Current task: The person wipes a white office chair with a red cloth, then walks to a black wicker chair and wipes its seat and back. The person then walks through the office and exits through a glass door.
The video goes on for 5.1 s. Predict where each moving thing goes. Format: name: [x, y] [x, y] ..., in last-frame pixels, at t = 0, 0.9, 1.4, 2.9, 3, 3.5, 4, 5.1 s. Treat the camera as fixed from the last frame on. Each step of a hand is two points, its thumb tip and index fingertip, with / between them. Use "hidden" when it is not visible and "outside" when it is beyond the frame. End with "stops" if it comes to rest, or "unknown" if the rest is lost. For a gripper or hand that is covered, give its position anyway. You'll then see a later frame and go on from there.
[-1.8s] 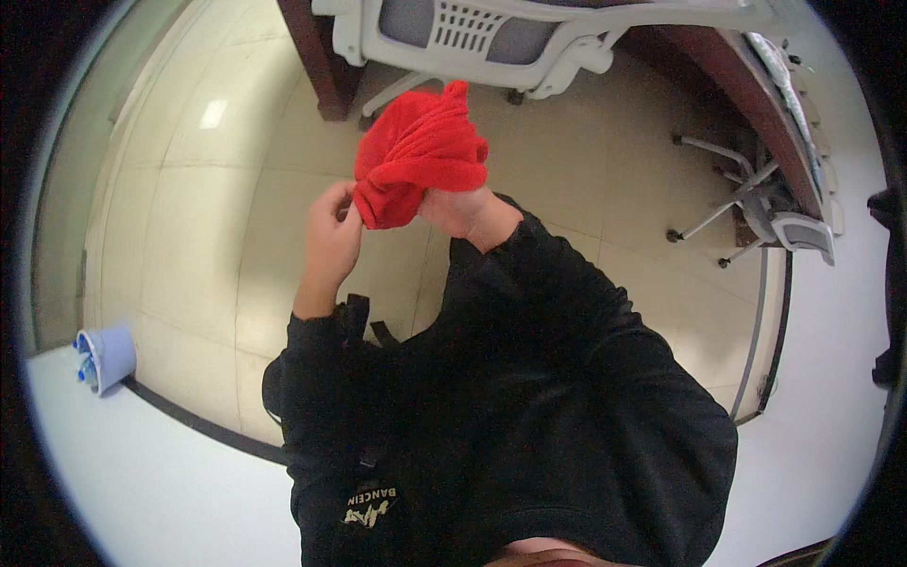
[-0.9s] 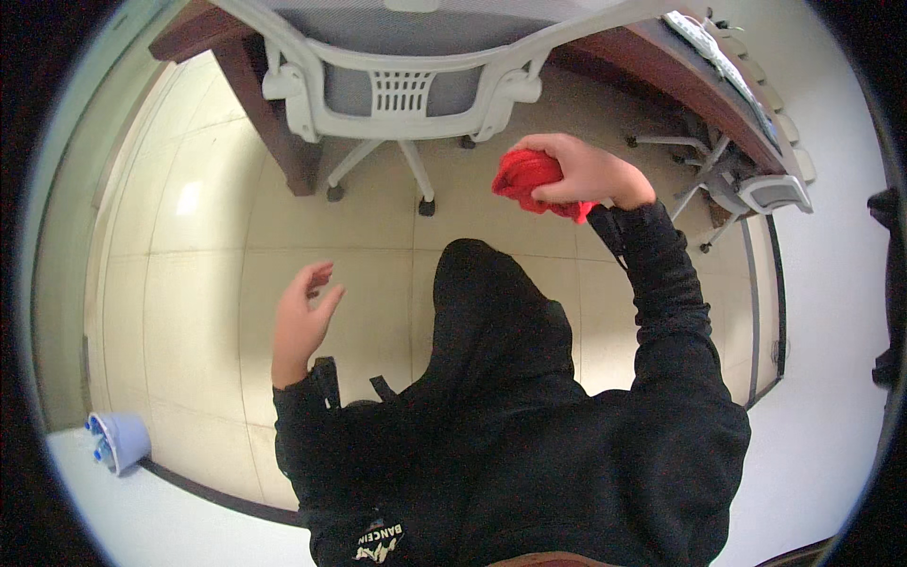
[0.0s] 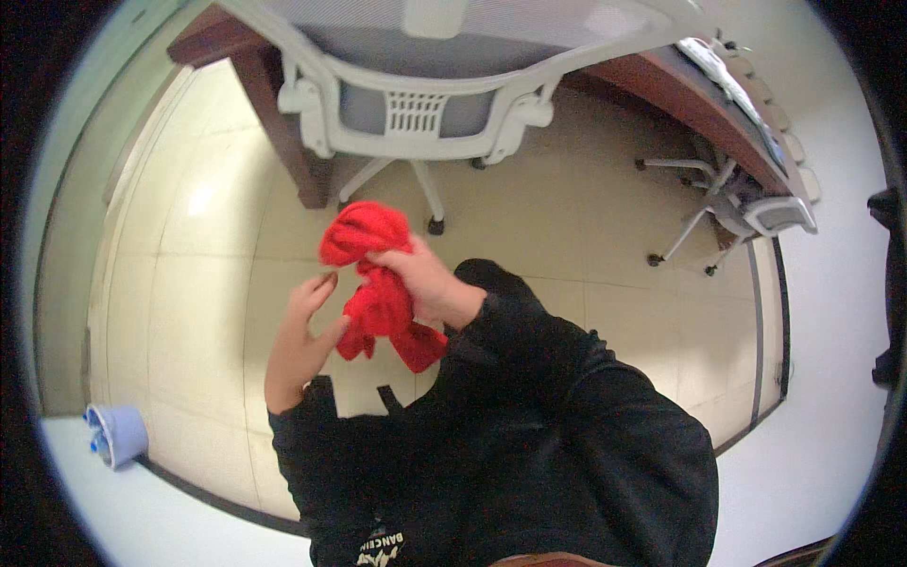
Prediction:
red cloth: [376, 283] [636, 78] [622, 74] [527, 89] [508, 101] [422, 83] [476, 85] [483, 90]
left hand: [342, 316]/[331, 279] [315, 301]/[306, 281] [323, 309]/[313, 286] [325, 317]/[315, 295] [326, 318]/[316, 295] [332, 321]/[320, 298] [325, 320]/[313, 301] [344, 333]/[331, 312]
right hand: [372, 257]/[365, 235] [698, 43]/[744, 53] [672, 36]/[706, 34] [523, 83]/[550, 70] [509, 94]/[532, 78] [403, 86]/[425, 64] [460, 85]/[472, 66] [472, 107]/[472, 74]

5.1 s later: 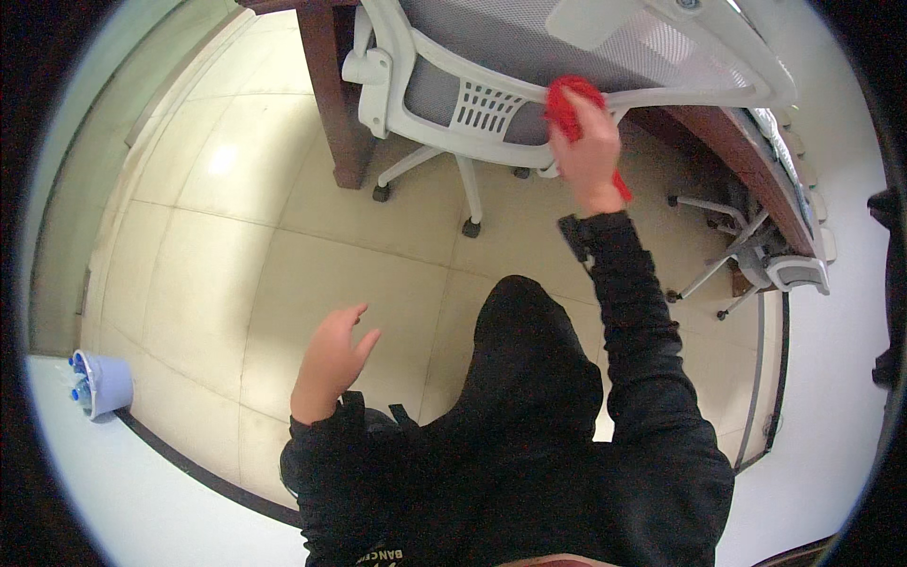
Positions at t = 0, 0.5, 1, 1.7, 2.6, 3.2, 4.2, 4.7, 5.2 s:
red cloth: [570, 105] [413, 82] [385, 106] [448, 138] [501, 161] [447, 136] [425, 152] [477, 109] [475, 100]
right hand: [554, 120]/[563, 87] [409, 77]/[414, 51] [451, 75]/[417, 59] [497, 102]/[470, 88] [492, 155]/[515, 136] [430, 153]/[427, 130] [427, 151]/[423, 127] [467, 132]/[466, 105] [463, 124]/[462, 100]

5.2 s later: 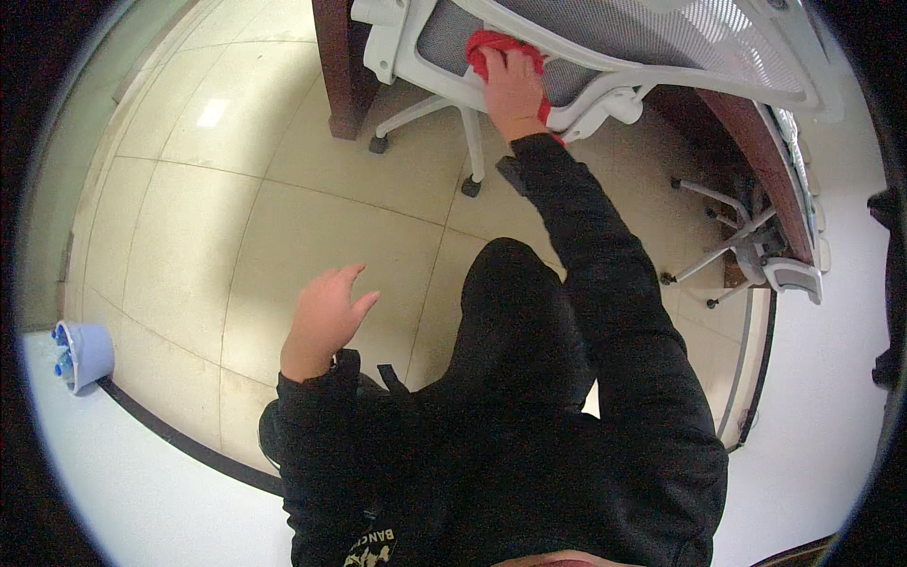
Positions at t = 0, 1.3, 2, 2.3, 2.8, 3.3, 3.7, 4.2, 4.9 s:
red cloth: [496, 51] [405, 92] [550, 131] [536, 144] outside outside [425, 29] [376, 3] [363, 44]
left hand: [371, 296]/[357, 267] [349, 266]/[346, 256] [362, 255]/[359, 244] [385, 252]/[381, 239] [354, 258]/[351, 247] [328, 234]/[327, 227] [328, 238]/[326, 229] [335, 239]/[333, 230] [335, 245]/[331, 234]
right hand: [480, 75]/[482, 50] [394, 82]/[393, 63] [574, 102]/[602, 89] [548, 119]/[566, 107] outside outside outside outside outside

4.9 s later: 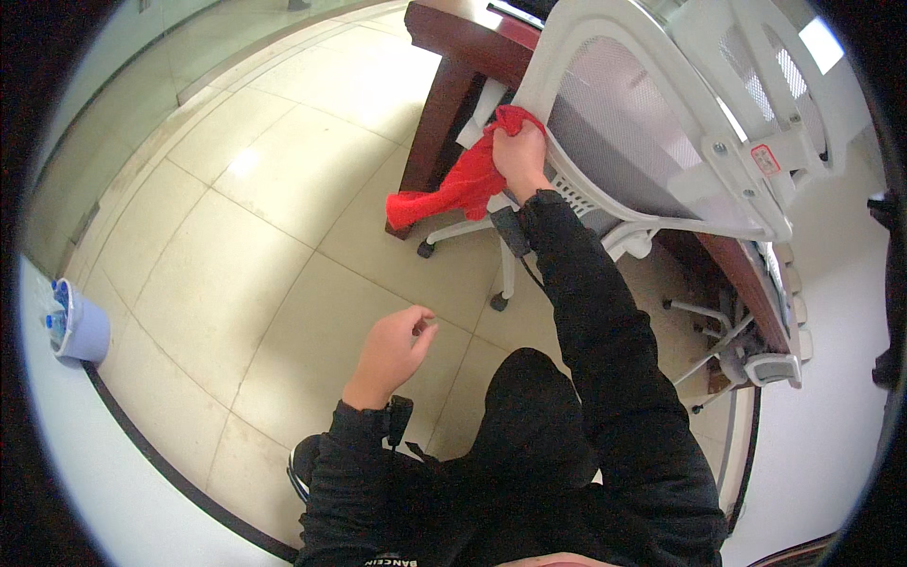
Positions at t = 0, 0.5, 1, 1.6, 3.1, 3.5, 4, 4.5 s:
red cloth: [475, 173] [467, 178] [485, 175] [504, 261] [472, 176] [448, 189] [571, 312] [612, 263]
left hand: [434, 328]/[429, 319] [423, 333]/[419, 317] [423, 336]/[418, 317] [425, 338]/[417, 305] [439, 330]/[437, 308] [436, 337]/[432, 318] [413, 326]/[413, 304] [413, 316]/[414, 316]
right hand: [497, 123]/[505, 121] [494, 126]/[496, 119] [506, 135]/[512, 125] [509, 244]/[523, 225] [467, 139]/[467, 129] [444, 148]/[448, 149] [596, 292]/[608, 275] [621, 258]/[639, 248]

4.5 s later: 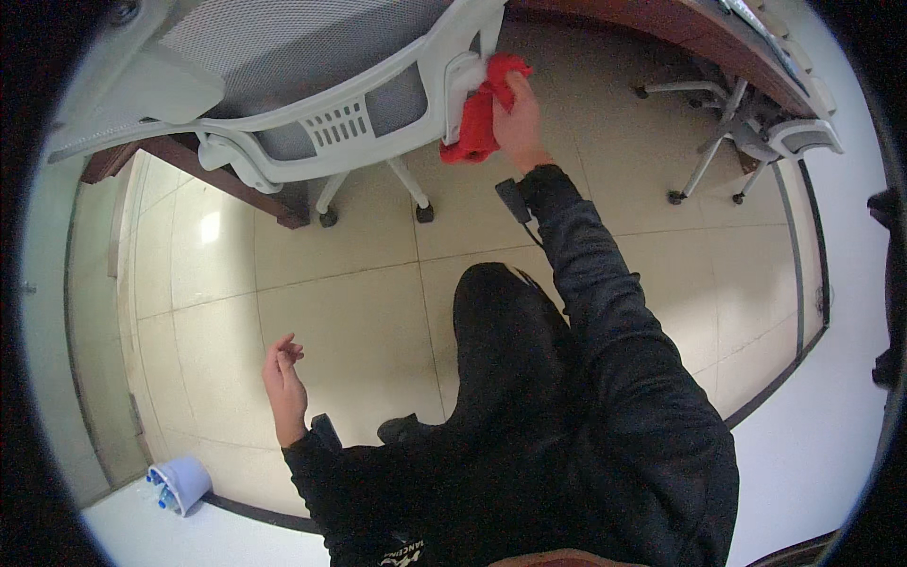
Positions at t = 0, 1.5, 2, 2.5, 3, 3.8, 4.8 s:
red cloth: [482, 111] [670, 239] hidden hidden hidden hidden hidden
left hand: [281, 349]/[292, 338] [199, 487]/[197, 469] unknown
right hand: [490, 97]/[505, 69] [672, 152]/[638, 176] unknown

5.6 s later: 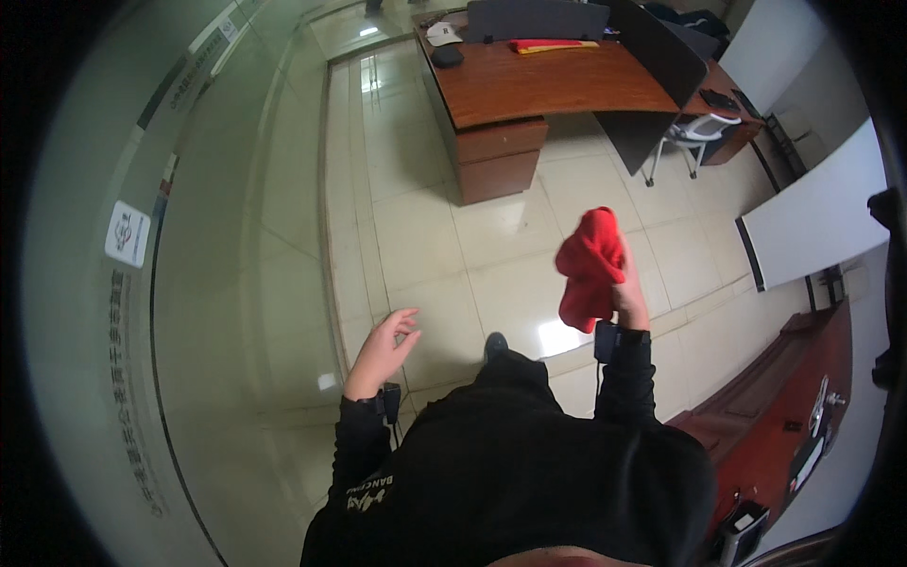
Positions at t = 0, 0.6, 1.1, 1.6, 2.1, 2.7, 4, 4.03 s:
red cloth: [590, 266] [333, 131] [343, 49] [344, 15] outside outside outside outside
left hand: [417, 333]/[415, 314] [334, 152]/[332, 135] [323, 59]/[322, 58] [326, 17]/[325, 17] outside outside outside outside
right hand: [591, 256]/[597, 223] [333, 124]/[326, 104] [359, 31]/[354, 41] [365, 12]/[359, 18] outside outside outside outside

